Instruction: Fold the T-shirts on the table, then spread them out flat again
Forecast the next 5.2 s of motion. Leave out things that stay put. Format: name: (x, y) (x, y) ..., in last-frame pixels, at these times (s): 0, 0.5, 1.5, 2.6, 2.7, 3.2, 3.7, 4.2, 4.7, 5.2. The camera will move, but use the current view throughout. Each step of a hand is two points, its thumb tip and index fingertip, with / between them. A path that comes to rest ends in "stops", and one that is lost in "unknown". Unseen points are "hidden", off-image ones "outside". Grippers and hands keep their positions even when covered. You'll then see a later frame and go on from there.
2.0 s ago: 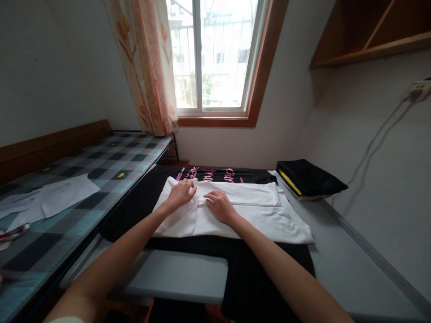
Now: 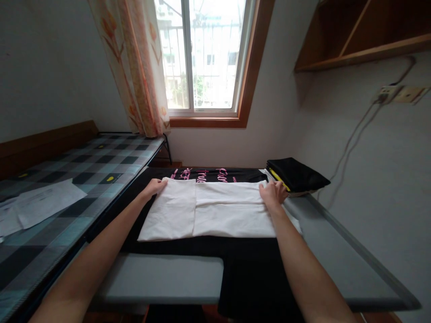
white T-shirt: (217, 208) (217, 208) (210, 196) stops
left hand: (168, 181)/(165, 188) (166, 182)/(162, 181) (192, 187)/(186, 186) (194, 187)/(196, 187) (194, 187)/(196, 186) (202, 188)/(199, 179) (200, 187)/(195, 176) (179, 175)/(180, 172) (170, 171)/(165, 174) (167, 174)/(160, 179)
right hand: (262, 184)/(267, 183) (265, 186)/(267, 183) (253, 184)/(254, 180) (251, 189)/(251, 188) (251, 189)/(251, 188) (251, 189)/(251, 188) (254, 187)/(257, 186) (250, 184)/(251, 179) (183, 219)/(184, 214) (183, 220)/(186, 218)

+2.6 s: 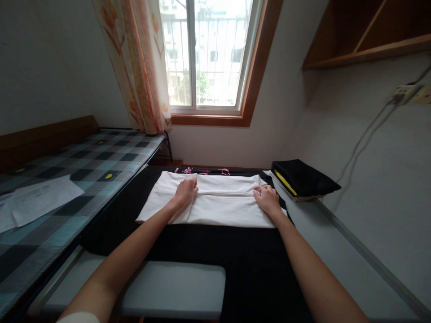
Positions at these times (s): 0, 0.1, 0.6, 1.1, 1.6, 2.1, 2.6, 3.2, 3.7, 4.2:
left hand: (195, 188)/(197, 188) (195, 188)/(197, 187) (203, 189)/(201, 180) (202, 188)/(196, 176) (180, 175)/(181, 172) (170, 171)/(165, 173) (167, 174)/(160, 178) (162, 182)/(159, 175) (191, 198)/(191, 187) (191, 197)/(191, 186)
right hand: (255, 191)/(255, 190) (255, 191)/(255, 190) (255, 192)/(254, 190) (259, 189)/(262, 189) (254, 186)/(256, 182) (183, 223)/(184, 217) (183, 223)/(186, 222) (185, 220)/(188, 216) (243, 198)/(242, 192) (263, 185)/(266, 184)

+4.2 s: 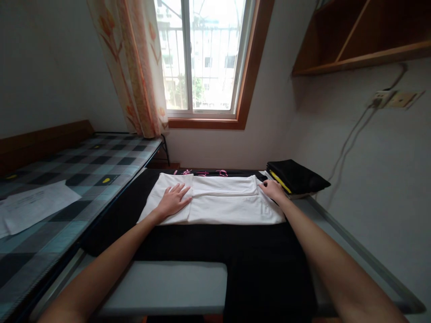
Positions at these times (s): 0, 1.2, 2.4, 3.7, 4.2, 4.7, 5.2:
white T-shirt: (213, 199) (210, 200) (194, 195) (198, 197) (198, 199) (196, 198) (215, 196)
left hand: (191, 198)/(190, 188) (191, 198)/(190, 188) (206, 218)/(205, 219) (200, 207)/(197, 205) (197, 204)/(201, 193) (192, 201)/(195, 193) (194, 198)/(198, 190)
right hand: (260, 185)/(262, 184) (248, 185)/(249, 181) (206, 173)/(207, 173) (217, 171)/(219, 169) (221, 181)/(223, 186) (219, 182)/(220, 179) (239, 178)/(239, 174)

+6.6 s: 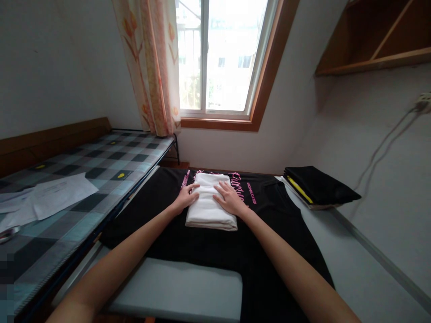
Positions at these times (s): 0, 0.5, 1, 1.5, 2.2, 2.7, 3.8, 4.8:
white T-shirt: (211, 202) (212, 203) (213, 200) (213, 199) (212, 204) (213, 204) (212, 147) (222, 187)
left hand: (198, 193)/(201, 185) (207, 202)/(206, 188) (225, 232)/(232, 211) (226, 230)/(232, 221) (176, 181)/(175, 188) (183, 183)/(179, 194) (189, 163)/(193, 159) (196, 199)/(199, 197)
right hand: (213, 196)/(214, 186) (206, 187)/(206, 179) (211, 182)/(210, 177) (214, 178)/(215, 176) (197, 187)/(190, 188) (194, 194)/(191, 192) (241, 146)/(240, 146) (251, 187)/(251, 188)

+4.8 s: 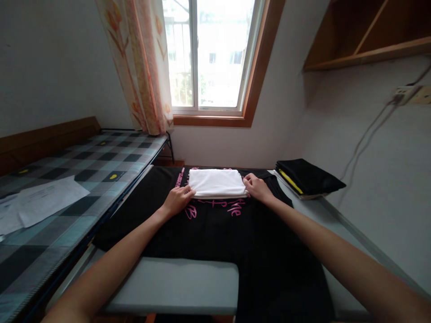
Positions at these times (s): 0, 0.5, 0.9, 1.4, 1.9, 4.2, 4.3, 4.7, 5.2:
white T-shirt: (217, 183) (216, 183) (216, 183) (217, 182) (217, 182) (314, 174) stops
right hand: (244, 181)/(244, 183) (232, 181)/(241, 183) (234, 181)/(240, 184) (234, 181)/(240, 183) (234, 176)/(231, 177) (320, 183)/(326, 178) (321, 184)/(328, 180) (301, 186)/(305, 178) (257, 216)/(258, 202)

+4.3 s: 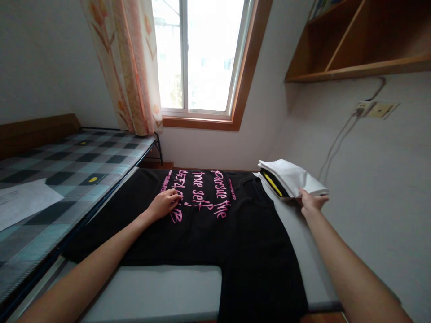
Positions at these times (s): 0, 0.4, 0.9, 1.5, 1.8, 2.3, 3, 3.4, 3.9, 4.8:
black T-shirt with pink lettering: (202, 220) (202, 220) (202, 218) (203, 205) (201, 194) (202, 188) (204, 192) (207, 190) (207, 188) (207, 193)
left hand: (179, 200)/(183, 199) (178, 199)/(180, 191) (175, 202)/(175, 192) (170, 198)/(166, 188) (173, 189)/(167, 181) (175, 182)/(170, 175) (148, 193)/(143, 184) (156, 190)/(151, 182) (157, 192)/(151, 182) (154, 203)/(152, 191)
right hand: (298, 185)/(304, 182) (282, 188)/(285, 181) (242, 217)/(243, 204) (236, 200)/(238, 190) (231, 186)/(233, 178) (232, 183)/(234, 176) (242, 195)/(245, 188) (242, 192)/(245, 184) (245, 192)/(247, 184) (253, 203)/(252, 195)

